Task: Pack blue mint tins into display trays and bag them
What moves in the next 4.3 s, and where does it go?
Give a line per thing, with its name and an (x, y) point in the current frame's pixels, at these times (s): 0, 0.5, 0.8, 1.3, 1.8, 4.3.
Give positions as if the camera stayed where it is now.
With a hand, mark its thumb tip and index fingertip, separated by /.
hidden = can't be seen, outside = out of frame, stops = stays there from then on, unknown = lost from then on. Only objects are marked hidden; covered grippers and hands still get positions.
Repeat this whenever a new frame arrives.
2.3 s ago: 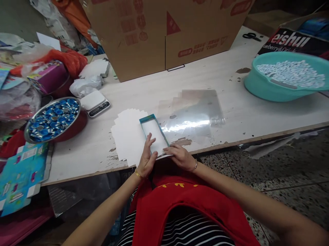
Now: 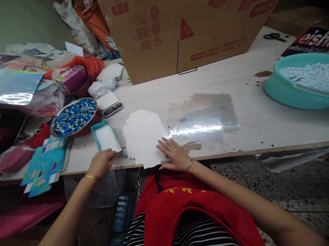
teal cardboard display tray: (106, 138) (97, 145) stops
teal cardboard display tray: (147, 139) (142, 140) (142, 138) (142, 137) (140, 138) (145, 129)
left hand: (117, 156)/(118, 158) (147, 168)/(148, 160) (143, 145)/(142, 144) (146, 156)/(148, 155) (142, 172)/(141, 157) (153, 159)/(155, 156)
right hand: (161, 167)/(157, 147) (154, 165)/(154, 154) (151, 154)/(149, 139) (152, 153)/(152, 151) (162, 166)/(157, 150) (165, 155)/(161, 155)

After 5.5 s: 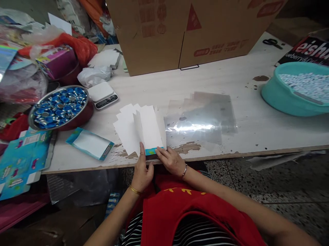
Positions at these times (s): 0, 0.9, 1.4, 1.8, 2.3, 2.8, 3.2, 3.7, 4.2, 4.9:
teal cardboard display tray: (150, 132) (147, 130) (159, 147) (156, 147) (156, 149) (158, 147) (160, 141) (160, 143) stops
left hand: (152, 162)/(141, 143) (154, 156)/(153, 155) (163, 131)/(163, 127) (151, 139)/(151, 135) (149, 137)/(152, 137) (151, 135)/(154, 134) (155, 150)/(156, 150) (154, 154)/(154, 151) (156, 152)/(152, 153) (156, 155)/(155, 156)
right hand: (160, 156)/(155, 150) (160, 150)/(170, 131) (178, 139)/(165, 131) (167, 145)/(165, 133) (172, 138)/(169, 138) (174, 136)/(169, 136) (171, 135)/(168, 128) (173, 150)/(169, 149) (171, 150)/(170, 147) (173, 150)/(170, 146)

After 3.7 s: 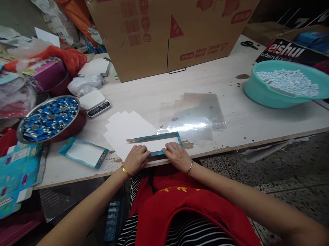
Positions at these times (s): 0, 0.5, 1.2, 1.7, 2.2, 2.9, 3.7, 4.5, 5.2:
teal cardboard display tray: (154, 146) (154, 145) (154, 147) (161, 146) (164, 147) (164, 146) (160, 137) (160, 135) (157, 135)
left hand: (150, 157)/(150, 154) (151, 155)/(148, 156) (151, 158)/(150, 160) (165, 154)/(165, 149) (145, 161)/(153, 161) (157, 167)/(160, 169) (156, 149)/(153, 136) (159, 160)/(155, 146) (159, 157)/(160, 159)
right hand: (168, 151)/(164, 151) (166, 152)/(165, 149) (168, 152)/(164, 148) (173, 143)/(167, 139) (168, 170)/(169, 162) (170, 161)/(170, 159) (169, 154)/(165, 147) (166, 157)/(162, 151) (165, 156)/(163, 158)

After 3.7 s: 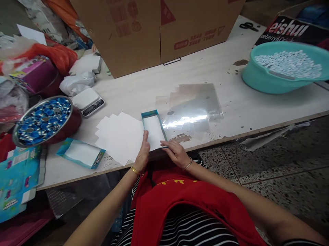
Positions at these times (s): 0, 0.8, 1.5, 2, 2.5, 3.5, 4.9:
teal cardboard display tray: (154, 133) (154, 131) (152, 131) (146, 135) (64, 159) stops
teal cardboard display tray: (122, 137) (122, 137) (122, 137) (122, 137) (122, 137) (130, 154) (133, 142)
left hand: (151, 145)/(148, 132) (155, 155)/(150, 142) (155, 153)/(157, 154) (150, 154)/(150, 156) (102, 173)/(101, 163) (129, 176)/(134, 173) (140, 154)/(138, 158)
right hand: (165, 149)/(160, 142) (162, 152)/(158, 147) (161, 151)/(159, 154) (161, 151)/(160, 138) (145, 174)/(141, 155) (156, 155)/(151, 157) (158, 162)/(147, 154)

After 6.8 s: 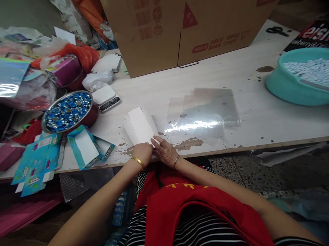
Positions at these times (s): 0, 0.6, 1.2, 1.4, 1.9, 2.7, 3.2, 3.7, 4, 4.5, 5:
teal cardboard display tray: (141, 128) (144, 136) (152, 149) (152, 150) (158, 152) (156, 148) (156, 145) stops
left hand: (150, 149)/(152, 150) (163, 158)/(163, 158) (147, 142)/(150, 137) (149, 142)/(149, 138) (147, 141)/(147, 141) (154, 162)/(156, 151) (154, 150)/(152, 148) (151, 157)/(152, 155) (153, 156)/(152, 155) (153, 155)/(156, 150) (152, 157)/(152, 153)
right hand: (156, 149)/(150, 140) (160, 139)/(155, 125) (162, 149)/(157, 143) (164, 146)/(160, 138) (169, 140)/(165, 139) (170, 133)/(165, 135) (170, 154)/(164, 143) (173, 151)/(169, 150) (173, 152)/(168, 148) (170, 152)/(170, 149) (169, 157)/(172, 154)

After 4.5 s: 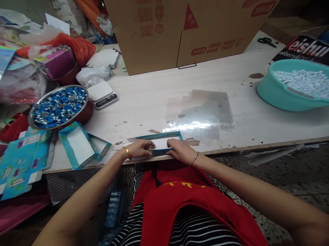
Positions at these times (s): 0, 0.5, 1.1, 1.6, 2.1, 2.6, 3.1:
teal cardboard display tray: (157, 144) (155, 145) (158, 147) (162, 146) (161, 144) (160, 140) (161, 131)
left hand: (151, 154)/(154, 150) (150, 156)/(150, 152) (140, 147)/(153, 143) (147, 160)/(159, 159) (153, 162)/(160, 163) (159, 157)/(158, 160) (159, 150)/(160, 137)
right hand: (168, 152)/(168, 149) (167, 156)/(170, 154) (165, 164)/(160, 152) (168, 179)/(166, 163) (168, 158)/(168, 158) (178, 164)/(166, 155) (170, 150)/(167, 143)

